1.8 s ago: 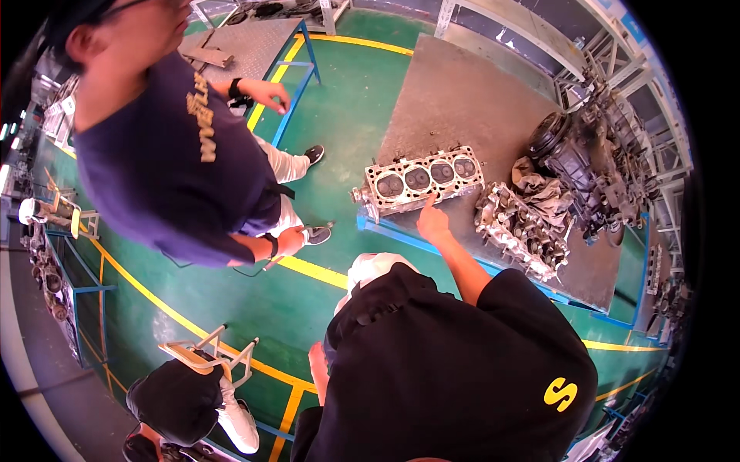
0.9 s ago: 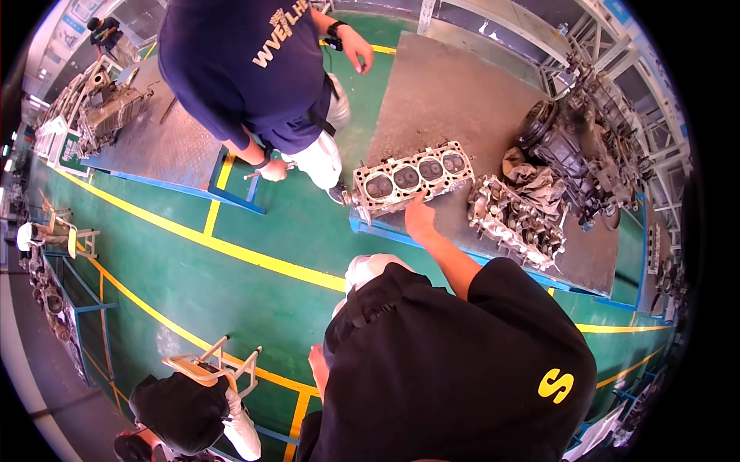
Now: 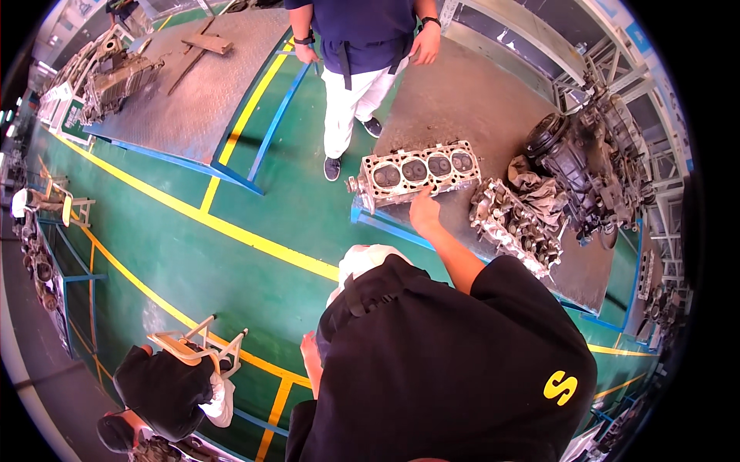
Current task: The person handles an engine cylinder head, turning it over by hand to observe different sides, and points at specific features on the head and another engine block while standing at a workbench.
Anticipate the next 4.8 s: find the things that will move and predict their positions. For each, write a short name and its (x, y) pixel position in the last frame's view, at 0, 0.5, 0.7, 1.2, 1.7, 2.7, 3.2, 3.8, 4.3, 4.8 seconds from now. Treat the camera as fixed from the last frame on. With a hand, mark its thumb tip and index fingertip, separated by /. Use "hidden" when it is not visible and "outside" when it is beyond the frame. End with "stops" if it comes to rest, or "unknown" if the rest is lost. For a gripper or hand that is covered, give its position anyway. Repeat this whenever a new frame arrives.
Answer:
cylinder head with four round combustion chambers: (419, 174) (419, 174) (419, 174) (419, 174) (419, 174) (419, 176) (419, 172) (421, 177) (423, 180) (444, 177)
left hand: (305, 332)/(314, 329) (306, 333)/(314, 329) (306, 334)/(313, 331) (312, 346)/(312, 345) (313, 350)/(314, 351) (282, 257)/(280, 259) (356, 198)/(355, 189) (358, 207)/(353, 196) (361, 212)/(354, 202) (407, 238)/(396, 232)
right hand: (418, 203)/(434, 185) (419, 208)/(434, 186) (415, 207)/(433, 185) (388, 204)/(385, 204) (388, 197)/(382, 199) (392, 207)/(385, 210) (393, 217)/(387, 213) (390, 216)/(384, 212) (391, 221)/(388, 216) (432, 227)/(426, 230)

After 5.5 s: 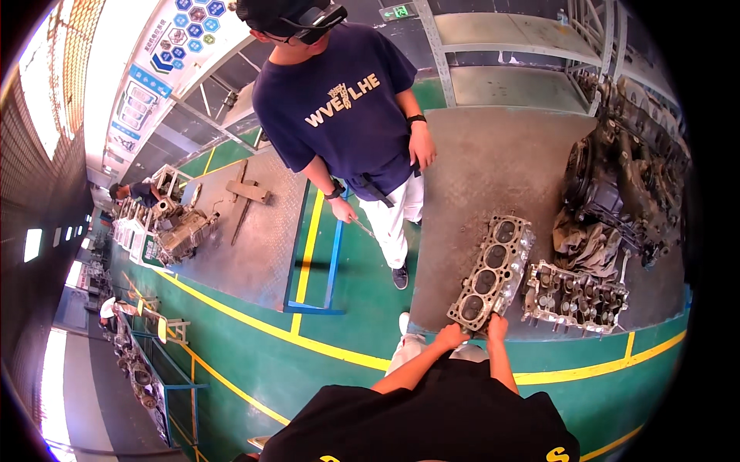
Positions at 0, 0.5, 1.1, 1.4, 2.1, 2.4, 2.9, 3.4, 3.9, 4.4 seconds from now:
left hand: (468, 337)/(457, 335) (467, 335)/(456, 333) (468, 335)/(457, 335) (467, 335)/(454, 331) (465, 335)/(453, 330) (464, 334)/(451, 332) (464, 334)/(450, 332) (464, 335)/(452, 337) (453, 328)/(441, 322) (445, 325)/(435, 320)

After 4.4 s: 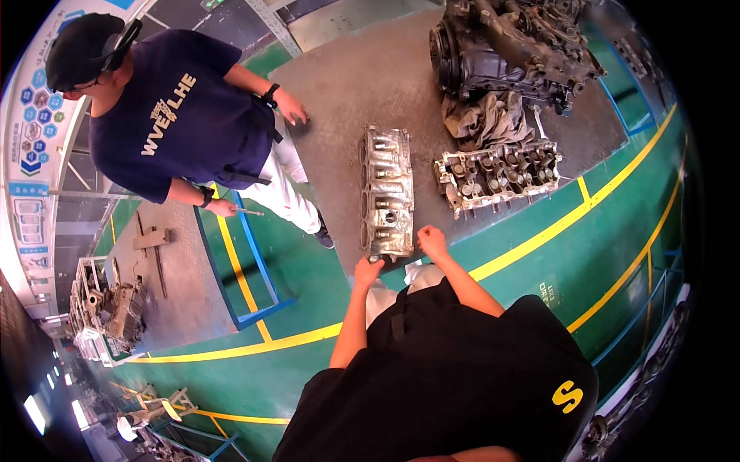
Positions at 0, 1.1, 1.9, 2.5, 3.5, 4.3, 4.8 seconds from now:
right hand: (418, 232)/(419, 233) (410, 233)/(408, 237) (457, 217)/(473, 190) (508, 162)/(521, 147) (501, 175)/(515, 159) (507, 188)/(522, 178) (502, 182)/(514, 183)

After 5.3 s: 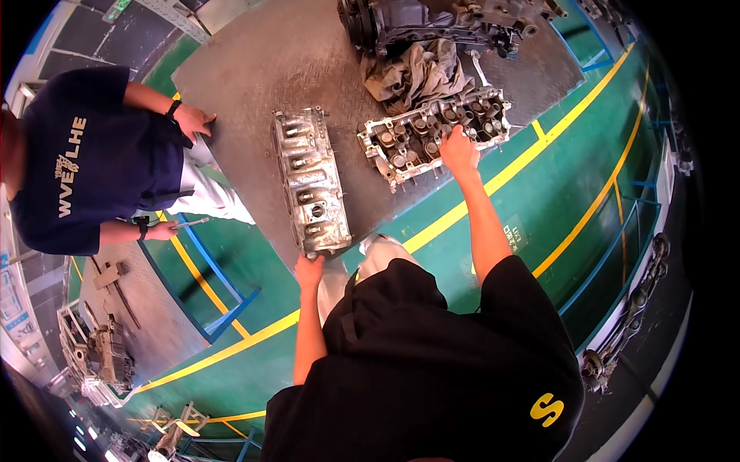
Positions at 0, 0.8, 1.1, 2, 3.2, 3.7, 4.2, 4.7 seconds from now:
cylinder head with exposed valve tappets: (436, 135) (436, 135) (436, 135) (436, 135) (436, 135) (442, 137) (441, 136) (450, 153)
thin metal rod tool: hidden hidden hidden (444, 277) (497, 169) (494, 175) (491, 178) (507, 196)
left hand: (322, 259)/(308, 254) (324, 258)/(309, 253) (325, 258)/(310, 253) (324, 256)/(304, 246) (396, 190)/(396, 194) (390, 193)/(395, 197) (391, 192)/(399, 195) (399, 215)/(404, 218)
right hand: (445, 136)/(458, 137) (426, 145)/(435, 148) (428, 139)/(438, 141) (449, 264)/(451, 261) (497, 152)/(493, 154) (490, 151)/(486, 157) (490, 152)/(488, 159) (502, 169)/(500, 176)

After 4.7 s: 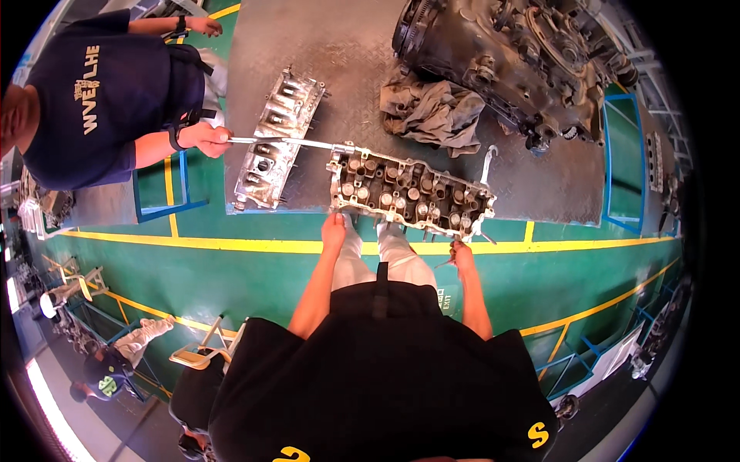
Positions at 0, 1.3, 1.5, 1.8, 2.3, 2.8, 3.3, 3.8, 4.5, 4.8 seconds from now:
cylinder head with exposed valve tappets: (410, 193) (405, 189) (399, 193) (438, 159) (429, 139) (416, 146) (414, 130) (418, 125) (418, 154) (409, 157)
thin metal rod tool: (444, 263) (470, 251) hidden hidden hidden hidden hidden hidden hidden hidden
left hand: (338, 214)/(342, 219) (314, 210)/(322, 204) (344, 213)/(355, 211) (384, 214)/(395, 209) (424, 216)/(420, 203) (438, 222)/(425, 204) (451, 232)/(442, 214) (467, 219)/(458, 202) (418, 274)/(415, 265) (401, 316)/(402, 313)
right hand: (456, 239)/(451, 243) (490, 209)/(476, 232) (497, 207)/(484, 231) (512, 193)/(500, 220) (510, 177)/(508, 206) (494, 163)/(487, 192) (488, 167)/(484, 183) (488, 172)/(484, 184) (486, 173)/(480, 189) (486, 164)/(472, 185)

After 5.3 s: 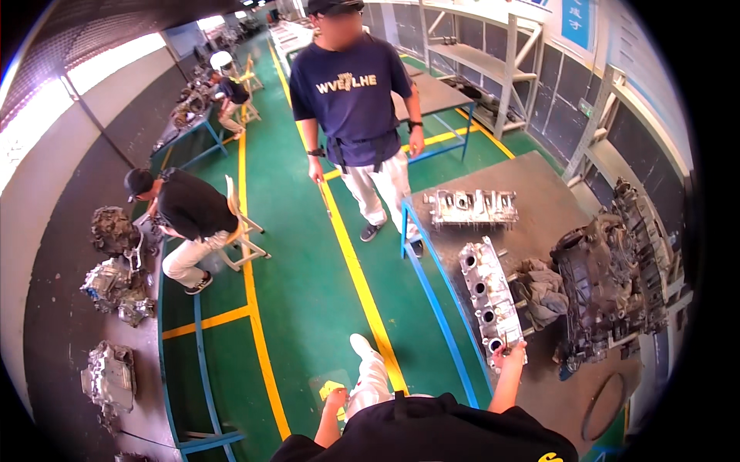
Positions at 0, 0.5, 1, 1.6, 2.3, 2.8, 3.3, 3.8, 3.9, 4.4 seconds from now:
left hand: (344, 390)/(348, 390) (324, 393)/(326, 393) (333, 405)/(336, 406) (329, 397)/(333, 397) (333, 403)/(335, 405) stops

